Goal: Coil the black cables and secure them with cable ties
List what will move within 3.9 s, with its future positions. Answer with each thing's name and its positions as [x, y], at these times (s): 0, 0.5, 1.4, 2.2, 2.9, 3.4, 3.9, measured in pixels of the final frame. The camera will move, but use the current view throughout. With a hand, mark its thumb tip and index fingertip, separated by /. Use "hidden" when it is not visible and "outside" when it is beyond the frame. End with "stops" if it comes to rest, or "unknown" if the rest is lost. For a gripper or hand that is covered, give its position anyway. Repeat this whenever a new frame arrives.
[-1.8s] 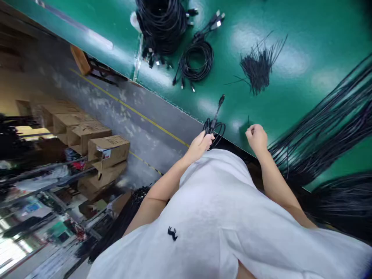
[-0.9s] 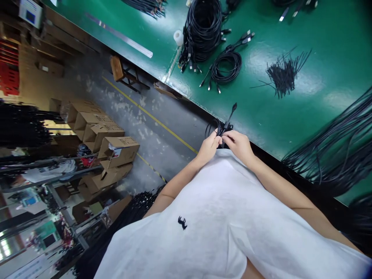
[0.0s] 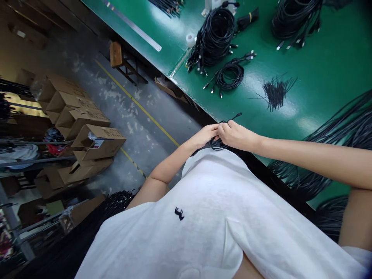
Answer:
black cable: [219, 140] [222, 135] [241, 113] [233, 122] [255, 117] [252, 74] [230, 71]
left hand: [229, 129]/[222, 134] [222, 127]/[230, 116] [234, 129]/[236, 120] [230, 129]/[233, 124] [232, 113]/[237, 116] [237, 72]/[240, 70] [219, 78]/[218, 71]
right hand: [221, 133]/[221, 135] [225, 125]/[224, 123] [231, 120]/[231, 121] [233, 125]/[231, 127] [256, 117]/[259, 112] [263, 64]/[260, 73] [231, 82]/[240, 76]

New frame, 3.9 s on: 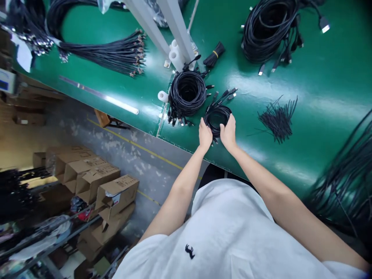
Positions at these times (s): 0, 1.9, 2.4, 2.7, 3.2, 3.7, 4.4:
black cable: [218, 119] [222, 128] stops
black cable: hidden outside outside [257, 260] outside outside outside
left hand: [209, 126]/[204, 117] outside [214, 264]/[211, 257] [214, 257]/[215, 247] outside outside outside
right hand: [223, 125]/[230, 114] outside unknown

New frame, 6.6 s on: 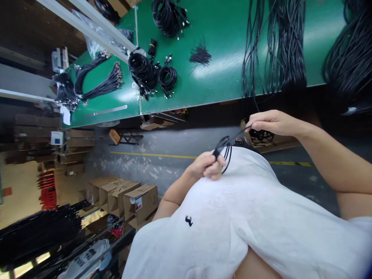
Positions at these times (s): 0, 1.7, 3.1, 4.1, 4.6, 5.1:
black cable: [224, 153] [200, 144] [187, 144] [208, 159] [204, 156] [194, 150]
left hand: [213, 148]/[220, 160] [208, 140]/[212, 137] [175, 139]/[178, 131] [200, 165]/[210, 168] [193, 155]/[198, 157] [183, 151]/[188, 155]
right hand: [250, 125]/[246, 130] [227, 155]/[229, 156] [257, 141]/[262, 144] [207, 148]/[210, 151] [202, 147]/[201, 146] [197, 139]/[197, 135]

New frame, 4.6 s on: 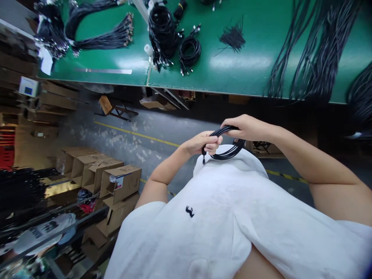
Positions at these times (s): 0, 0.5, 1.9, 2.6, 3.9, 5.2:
black cable: [226, 143] [211, 137] [202, 121] [217, 82] [223, 70] [211, 97]
left hand: [218, 139]/[219, 144] [207, 132]/[207, 139] [191, 116]/[193, 129] [215, 85]/[216, 96] [223, 67]/[223, 82] [214, 80]/[213, 93]
right hand: [224, 134]/[220, 133] [215, 126]/[214, 122] [211, 118]/[213, 117] [229, 64]/[225, 67] [223, 84]/[223, 90] [215, 87]/[217, 92]

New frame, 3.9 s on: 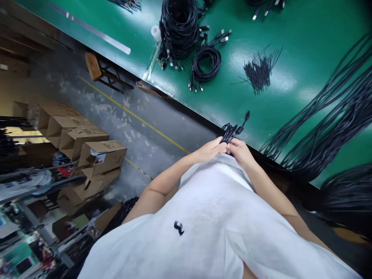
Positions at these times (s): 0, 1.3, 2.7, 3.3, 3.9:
black cable: [230, 134] [197, 179] [202, 147] [227, 118] [291, 101]
black twist tie: [228, 144] hidden hidden hidden [242, 122]
left hand: [229, 142]/[225, 148] [215, 147]/[211, 151] [217, 130]/[220, 129] [228, 125]/[230, 122] unknown
right hand: [224, 146]/[223, 147] [215, 150]/[216, 149] [219, 132]/[218, 133] [227, 123]/[226, 124] [242, 119]/[251, 132]

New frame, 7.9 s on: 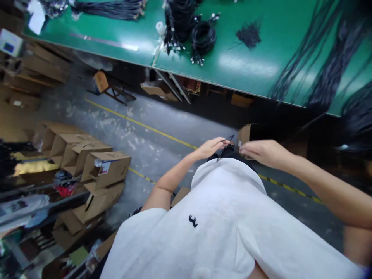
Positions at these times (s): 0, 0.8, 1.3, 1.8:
black cable: [229, 142] [221, 118] [204, 119] [218, 122]
left hand: [224, 142]/[226, 142] [204, 107]/[218, 105] [181, 103]/[191, 97] [209, 112]/[216, 108]
right hand: [244, 152]/[242, 154] [281, 118]/[275, 122] [288, 134]/[285, 136] [273, 144]/[274, 147]

